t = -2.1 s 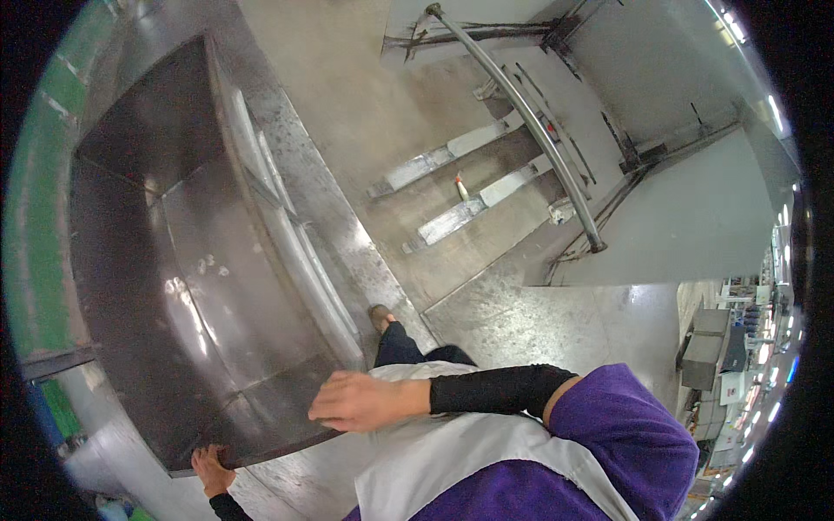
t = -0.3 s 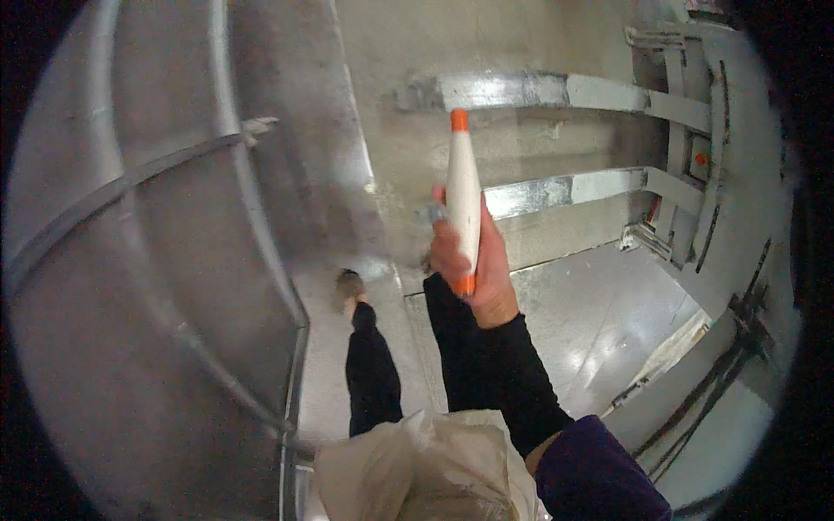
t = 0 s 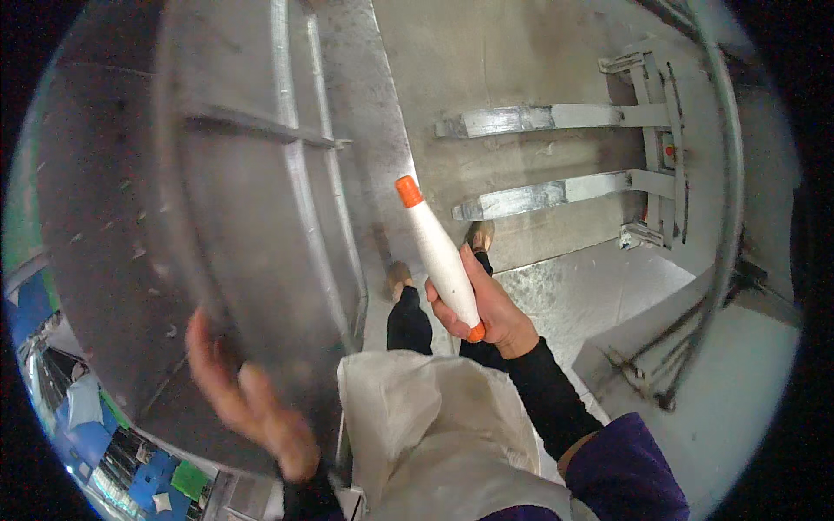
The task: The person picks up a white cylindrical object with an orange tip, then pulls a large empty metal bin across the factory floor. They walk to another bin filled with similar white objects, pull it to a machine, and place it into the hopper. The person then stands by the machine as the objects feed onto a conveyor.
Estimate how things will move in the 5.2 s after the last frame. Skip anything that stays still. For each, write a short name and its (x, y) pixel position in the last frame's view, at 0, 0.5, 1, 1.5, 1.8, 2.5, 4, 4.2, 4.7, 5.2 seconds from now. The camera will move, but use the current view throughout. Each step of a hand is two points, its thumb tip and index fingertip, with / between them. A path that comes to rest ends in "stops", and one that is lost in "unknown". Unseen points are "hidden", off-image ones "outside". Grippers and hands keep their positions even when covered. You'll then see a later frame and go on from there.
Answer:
white yarn bobbin with orange tips: (440, 258) outside outside hidden hidden hidden hidden hidden hidden hidden
large empty metal bin: (195, 241) (195, 241) (195, 241) (195, 241) (195, 241) (195, 241) (217, 143) (218, 138) (214, 93) (204, 36)
right hand: (465, 242)/(430, 297) (545, 511)/(534, 497) unknown

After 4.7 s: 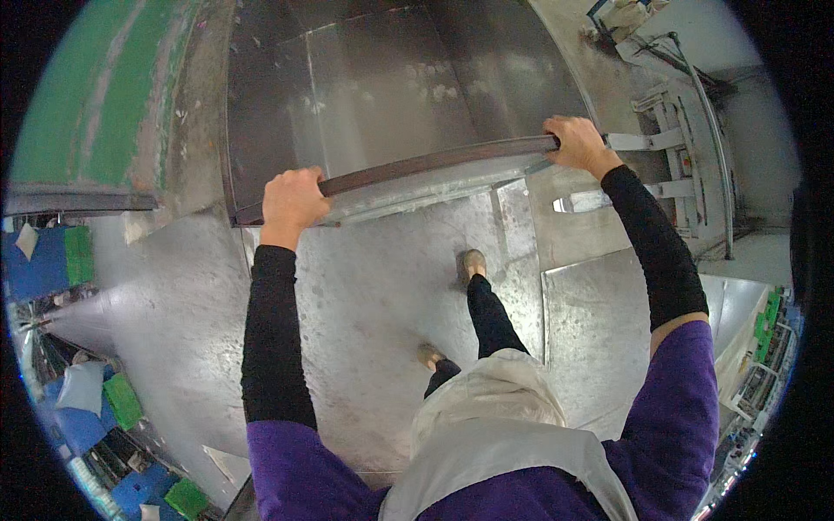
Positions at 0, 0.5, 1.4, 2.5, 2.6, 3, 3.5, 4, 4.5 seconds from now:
large empty metal bin: (397, 85) (389, 14) outside outside outside outside outside outside outside
left hand: (324, 196)/(317, 184) (331, 78)/(320, 75) outside outside outside outside outside outside outside
right hand: (549, 150)/(553, 135) (511, 28)/(511, 23) outside outside outside outside outside outside outside

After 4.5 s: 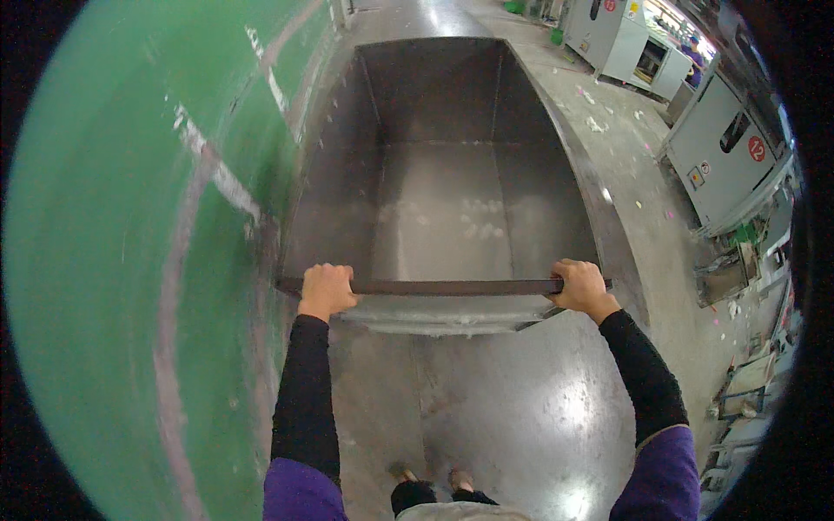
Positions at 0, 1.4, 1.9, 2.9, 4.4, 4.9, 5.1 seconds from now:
large empty metal bin: (439, 182) (459, 21) (459, 9) (463, 15) (477, 15) (482, 12) (489, 21)
left hand: (358, 295)/(346, 279) (433, 35)/(425, 32) (430, 23)/(428, 23) (488, 34)/(481, 35) (407, 9)/(397, 20) (462, 31)/(454, 43) (505, 38)/(498, 48)
right hand: (551, 292)/(559, 281) (523, 51)/(525, 49) (514, 38)/(514, 38) (512, 29)/(526, 40) (512, 27)/(522, 25) (525, 39)/(538, 46) (540, 36)/(554, 34)

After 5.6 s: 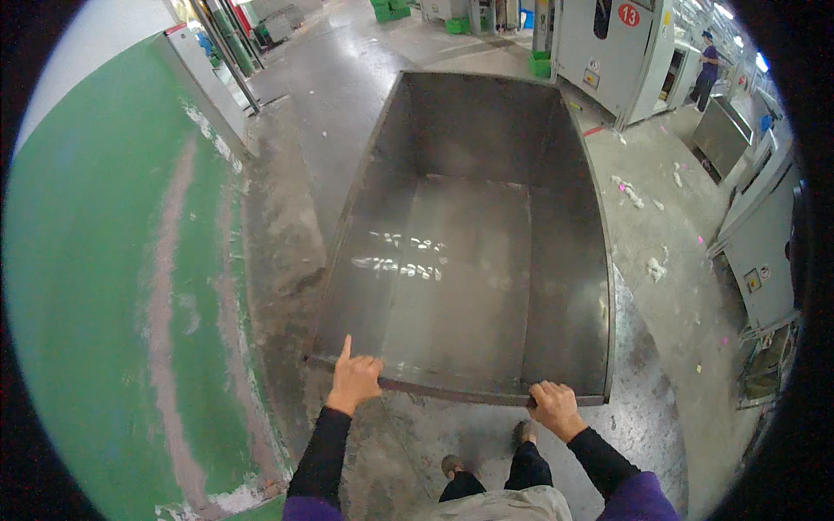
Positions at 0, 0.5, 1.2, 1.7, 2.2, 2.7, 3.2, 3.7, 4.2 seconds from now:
large empty metal bin: (469, 241) (510, 227) (502, 143) (447, 82) (407, 38) (381, 24) (362, 16) (348, 11) (330, 12)
left hand: (375, 376)/(375, 371) (431, 372)/(433, 366) (466, 190)/(453, 185) (433, 121)/(427, 119) (399, 70)/(394, 70) (375, 47)/(372, 47) (353, 35)/(351, 35) (338, 29)/(335, 29) (321, 27)/(319, 27)
right hand: (531, 404)/(536, 394) (581, 365)/(586, 352) (560, 161)/(560, 155) (513, 100)/(516, 98) (463, 54)/(467, 53) (428, 33)/(432, 32) (398, 22)/(400, 22) (376, 15)/(377, 16) (354, 14)/(356, 14)

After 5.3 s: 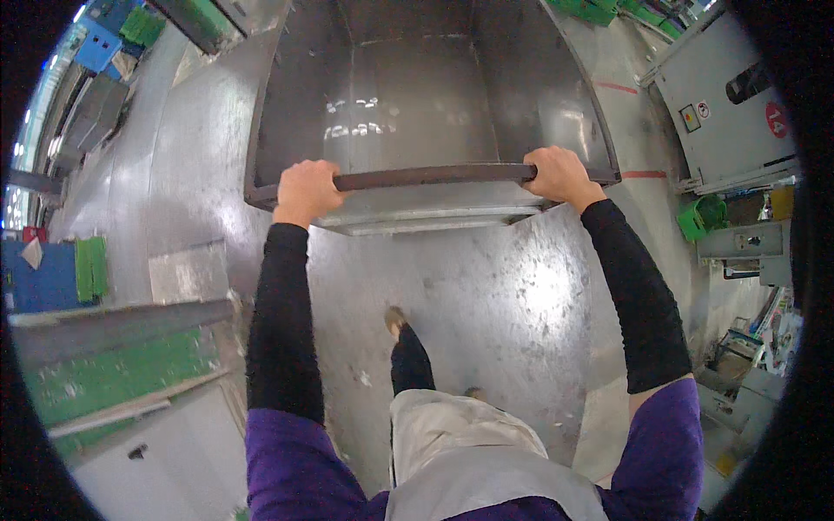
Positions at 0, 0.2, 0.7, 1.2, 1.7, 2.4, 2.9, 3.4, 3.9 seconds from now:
large empty metal bin: (424, 98) (368, 36) outside outside outside outside outside outside outside
left hand: (345, 188)/(332, 179) (312, 121)/(307, 114) outside outside outside outside outside outside outside
right hand: (523, 178)/(532, 172) (460, 96)/(472, 92) outside outside outside outside outside outside outside

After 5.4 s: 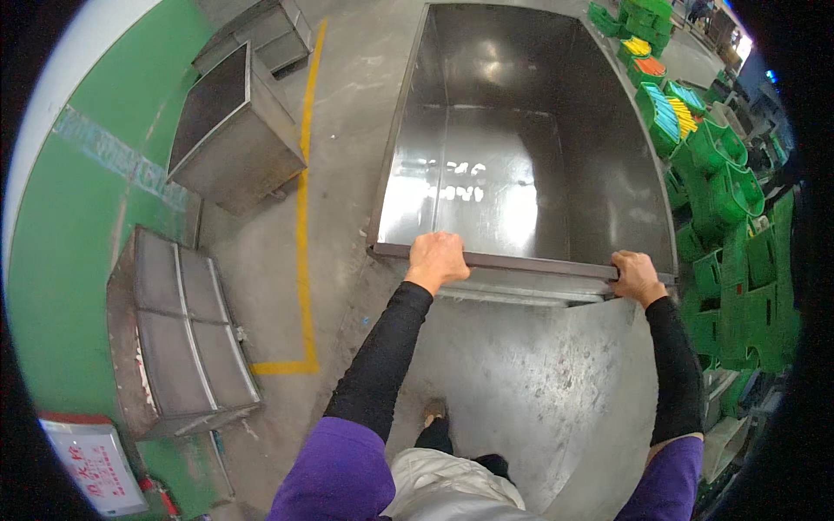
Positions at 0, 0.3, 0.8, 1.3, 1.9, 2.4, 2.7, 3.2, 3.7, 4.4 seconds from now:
large empty metal bin: (515, 156) (514, 84) (521, 27) outside outside outside outside outside outside outside
left hand: (464, 272)/(455, 258) (472, 162)/(464, 158) (507, 74)/(492, 71) (472, 22)/(469, 24) (474, 5)/(469, 6) outside outside outside outside outside
right hand: (610, 287)/(619, 272) (616, 183)/(618, 166) (604, 91)/(604, 82) (546, 21)/(548, 17) (526, 3)/(529, 2) outside outside outside outside outside

